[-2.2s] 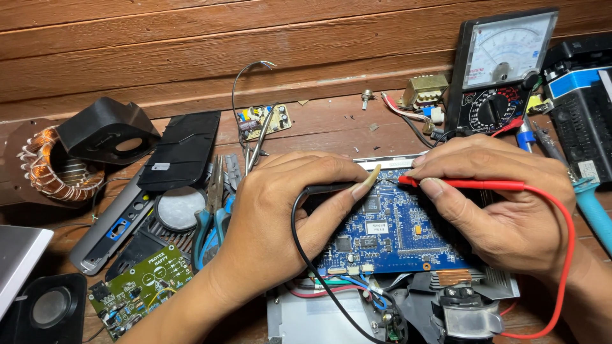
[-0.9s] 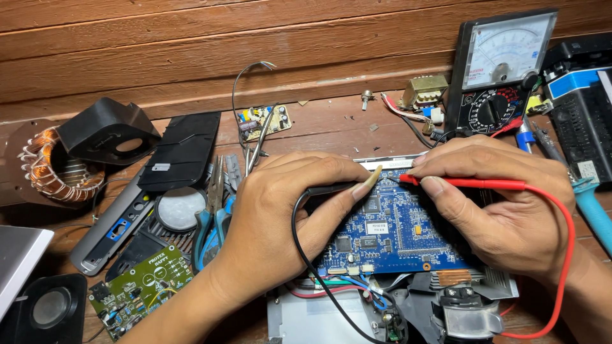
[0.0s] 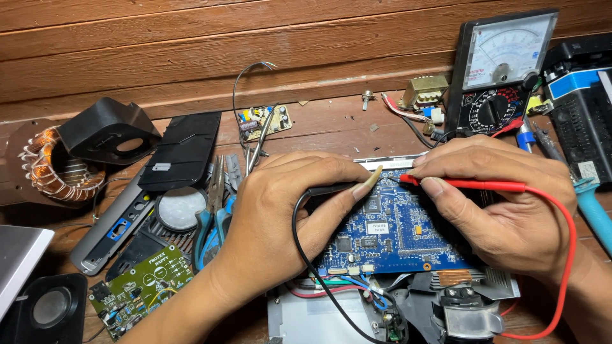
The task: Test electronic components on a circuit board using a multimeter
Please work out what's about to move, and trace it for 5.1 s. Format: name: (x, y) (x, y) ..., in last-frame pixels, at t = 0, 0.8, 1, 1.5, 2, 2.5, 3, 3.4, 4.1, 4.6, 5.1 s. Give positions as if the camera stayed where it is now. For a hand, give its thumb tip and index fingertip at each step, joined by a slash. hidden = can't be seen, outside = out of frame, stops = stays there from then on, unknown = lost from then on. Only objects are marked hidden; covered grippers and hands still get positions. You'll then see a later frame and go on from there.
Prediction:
red multimeter probe: (463, 184) (453, 192) (453, 192) (452, 192) (453, 192) (454, 192) (453, 192) (453, 192) stops
black multimeter probe: (340, 188) (328, 182) (330, 184) stops
left hand: (365, 189)/(369, 183) (354, 180)/(349, 188) (356, 182)/(352, 188) stops
right hand: (426, 177)/(415, 174) (419, 189)/(403, 181) (419, 189)/(402, 181) (419, 189)/(404, 181) (419, 189)/(403, 183) (420, 188)/(404, 180) (419, 188)/(404, 180) (419, 188)/(404, 182) (414, 192)/(398, 180) stops

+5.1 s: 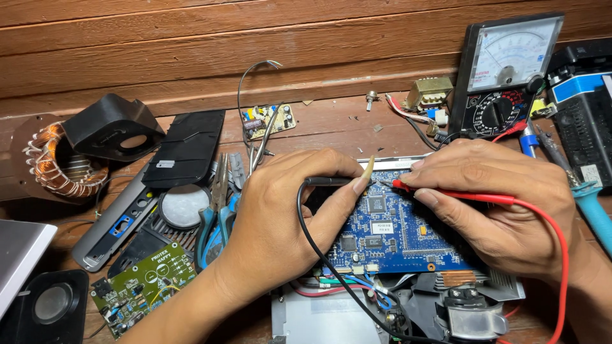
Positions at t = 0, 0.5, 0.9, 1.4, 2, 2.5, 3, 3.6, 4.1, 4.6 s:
red multimeter probe: (455, 195) (455, 194) (465, 191) (460, 185) (456, 188) (456, 187) (470, 184) (468, 190) (458, 189) (457, 189)
black multimeter probe: (339, 182) (340, 182) (339, 183) (337, 179) (338, 178) (337, 178) (329, 176) (326, 183) stops
right hand: (420, 193)/(405, 184) (418, 192)/(405, 183) (430, 190)/(412, 180) (426, 186)/(409, 176) (423, 187)/(407, 178) (421, 185)/(406, 177) (434, 178)/(421, 174) (427, 186)/(419, 181) (420, 187)/(410, 183) (420, 187)/(409, 183)

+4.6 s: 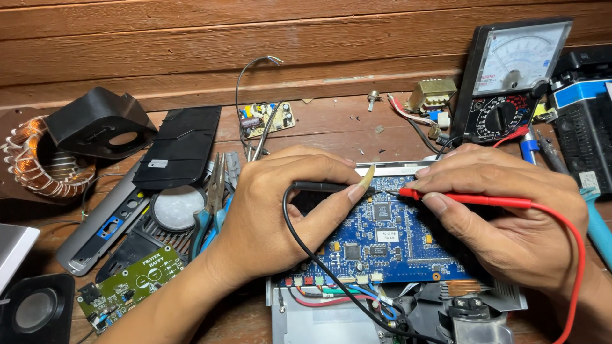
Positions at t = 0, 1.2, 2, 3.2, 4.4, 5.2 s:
red multimeter probe: (465, 199) (466, 199) (465, 199) (457, 210) (455, 210) (462, 204)
right hand: (427, 195)/(415, 190) (429, 195)/(416, 190) (428, 196)/(415, 191) (421, 212)/(409, 201) (420, 210)/(409, 204) (427, 201)/(416, 198)

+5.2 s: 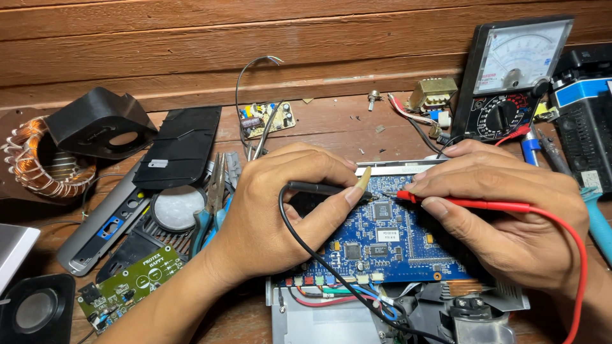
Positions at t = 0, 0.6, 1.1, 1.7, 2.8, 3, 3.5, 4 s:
black multimeter probe: (328, 190) (329, 190) (331, 195) (345, 220) stops
left hand: (358, 187)/(356, 190) (360, 188)/(355, 190) (363, 192)/(359, 194) (374, 208)/(369, 204) stops

